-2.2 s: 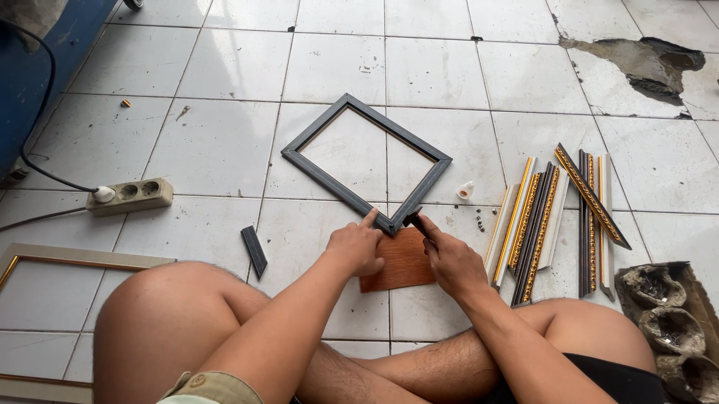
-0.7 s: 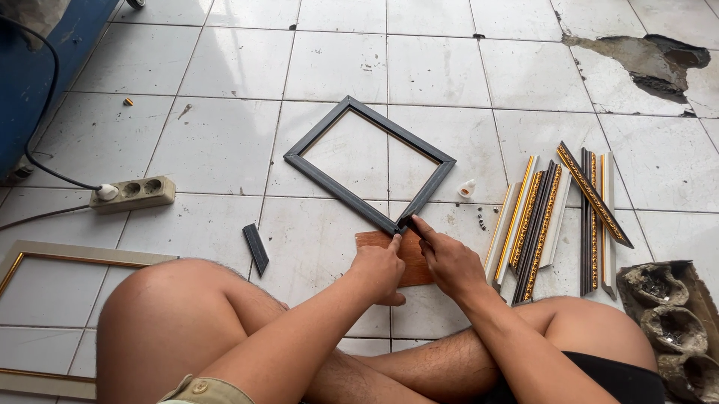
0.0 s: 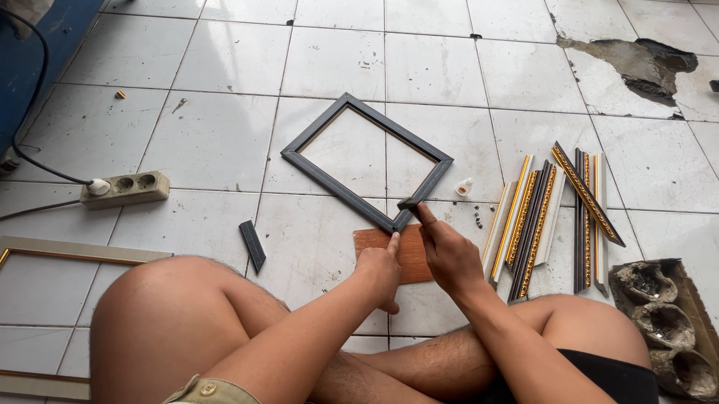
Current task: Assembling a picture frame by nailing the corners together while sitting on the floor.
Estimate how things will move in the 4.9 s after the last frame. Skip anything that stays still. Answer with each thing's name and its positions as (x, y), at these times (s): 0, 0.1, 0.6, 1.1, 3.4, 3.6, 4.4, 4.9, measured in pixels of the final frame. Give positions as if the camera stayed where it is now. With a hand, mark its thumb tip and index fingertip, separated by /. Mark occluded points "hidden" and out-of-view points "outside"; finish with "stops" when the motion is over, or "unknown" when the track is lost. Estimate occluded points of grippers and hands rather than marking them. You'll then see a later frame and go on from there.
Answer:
small hammer with wooden handle: (418, 211) (425, 206) (412, 228) (424, 207) hidden (423, 212) (415, 229) (416, 226)
left hand: (389, 308)/(380, 276) (390, 308)/(382, 276) (394, 292)/(390, 266) (393, 305)/(384, 279) unknown
right hand: (426, 230)/(418, 200) (428, 227)/(426, 196) (421, 241)/(409, 217) (426, 229)/(422, 197) unknown

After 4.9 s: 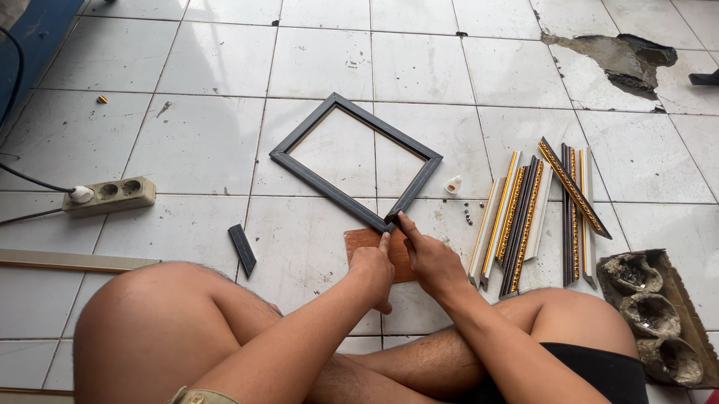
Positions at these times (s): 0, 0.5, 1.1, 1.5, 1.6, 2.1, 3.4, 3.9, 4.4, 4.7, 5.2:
grey picture frame with gold trim: (356, 163) (358, 165) (361, 169) (339, 174) (337, 173) (381, 168) (377, 158) (378, 165) stops
small hammer with wooden handle: (400, 224) (419, 230) (439, 226) (435, 226) (435, 224) (456, 233) stops
left hand: (380, 310)/(373, 270) (391, 292)/(381, 269) (384, 248)/(388, 232) (377, 249)/(363, 226) (373, 246)/(363, 226) (355, 241)/(363, 225) (371, 233)/(377, 217) (373, 260)/(381, 227) (375, 283)/(371, 269) (364, 244)/(362, 227) (363, 273)/(375, 236)
right hand: (411, 241)/(401, 212) (423, 244)/(420, 231) (443, 250)/(444, 233) (445, 248)/(446, 234) (441, 247)/(444, 234) (467, 198)/(439, 205) (403, 253)/(399, 245) (409, 248)/(404, 243) (481, 228)/(477, 225) (471, 228)/(471, 230) (471, 233)/(470, 232)

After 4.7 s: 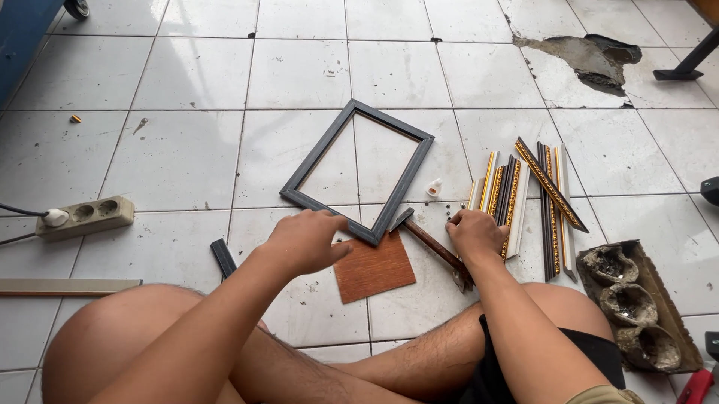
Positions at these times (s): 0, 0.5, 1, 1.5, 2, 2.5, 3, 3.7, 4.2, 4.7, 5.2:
small metal V-nail: hidden (448, 222) (446, 226) (401, 209) (372, 232) (375, 235) stops
left hand: (343, 247)/(342, 229) (346, 275)/(356, 237) (349, 275)/(360, 235) (350, 274)/(361, 231) (349, 274)/(360, 232) (350, 274)/(360, 232) (350, 274)/(360, 232) (362, 277)/(371, 241) (359, 280)/(372, 247) stops
right hand: (451, 224)/(451, 226) (452, 229)/(450, 228) (449, 227)/(450, 230) (406, 218)/(403, 210) (381, 238)/(370, 224) (383, 240)/(374, 221) (377, 242)/(372, 236) (384, 233)/(378, 227) (381, 237)/(379, 234) (378, 239)/(374, 237) (376, 240)/(373, 235)

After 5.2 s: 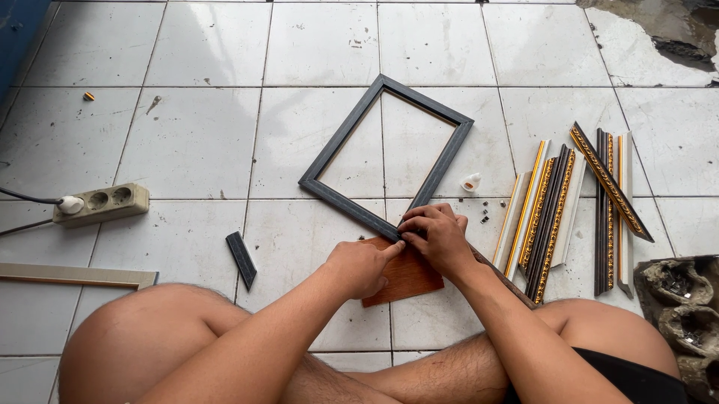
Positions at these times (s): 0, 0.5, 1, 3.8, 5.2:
small hammer with wooden handle: (480, 256) (443, 229) (447, 222) (418, 226) (409, 242)
right hand: (403, 235)/(399, 229) (432, 241)/(441, 220) (446, 226)/(446, 212) (427, 239)/(419, 215) (419, 247)/(412, 227)

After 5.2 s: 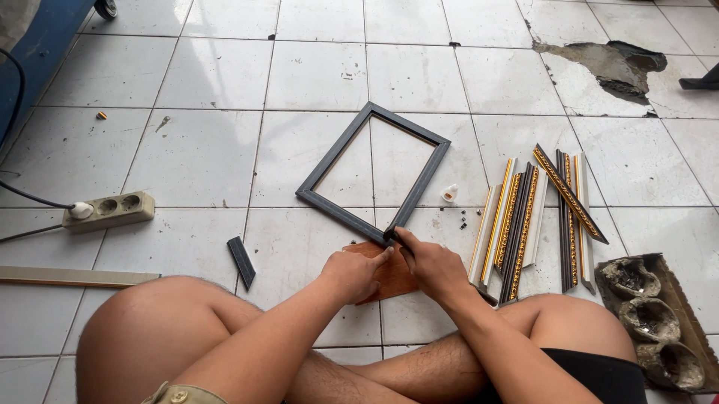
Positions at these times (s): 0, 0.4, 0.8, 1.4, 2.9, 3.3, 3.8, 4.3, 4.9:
small hammer with wooden handle: (397, 238) (403, 236) (401, 231) (400, 240) (405, 235) (401, 241) (401, 236) (406, 225) (400, 243)
right hand: (405, 247)/(399, 231) (409, 249)/(402, 233) (406, 246)/(401, 232) (406, 253)/(403, 247) (410, 242)/(411, 244) (410, 246)/(408, 250) (410, 242)/(409, 246) (411, 237)/(410, 240) (410, 247)/(406, 246)

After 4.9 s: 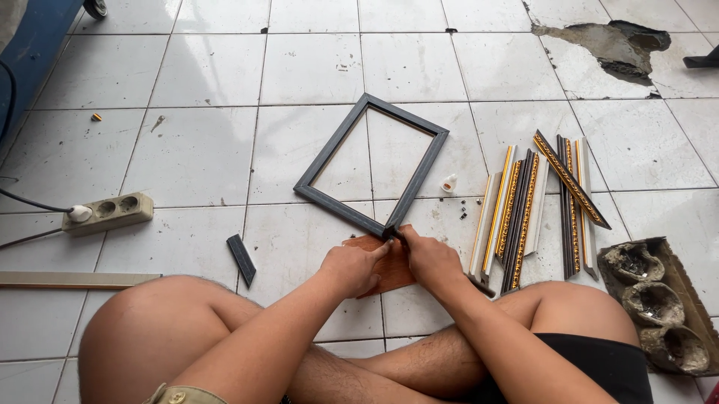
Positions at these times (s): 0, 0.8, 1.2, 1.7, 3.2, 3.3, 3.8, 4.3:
grey picture frame with gold trim: (372, 167) (372, 164) (371, 167) (363, 174) (353, 170) (351, 144) (348, 118) (404, 126)
small hammer with wooden handle: (398, 235) (434, 221) (435, 226) (471, 242) stops
left hand: (373, 275)/(384, 245) (373, 271)/(388, 237) (371, 263)/(381, 234) (355, 247)/(356, 221) (389, 160)/(398, 173) (382, 141)/(395, 149) (304, 125)/(302, 135) (350, 142)/(342, 166)
right hand: (410, 238)/(406, 238) (441, 234)/(442, 225) (446, 241)/(448, 224) (414, 241)/(413, 236) (398, 220)/(404, 226) (394, 217)/(403, 209) (429, 196)/(405, 203) (475, 178)/(444, 182)

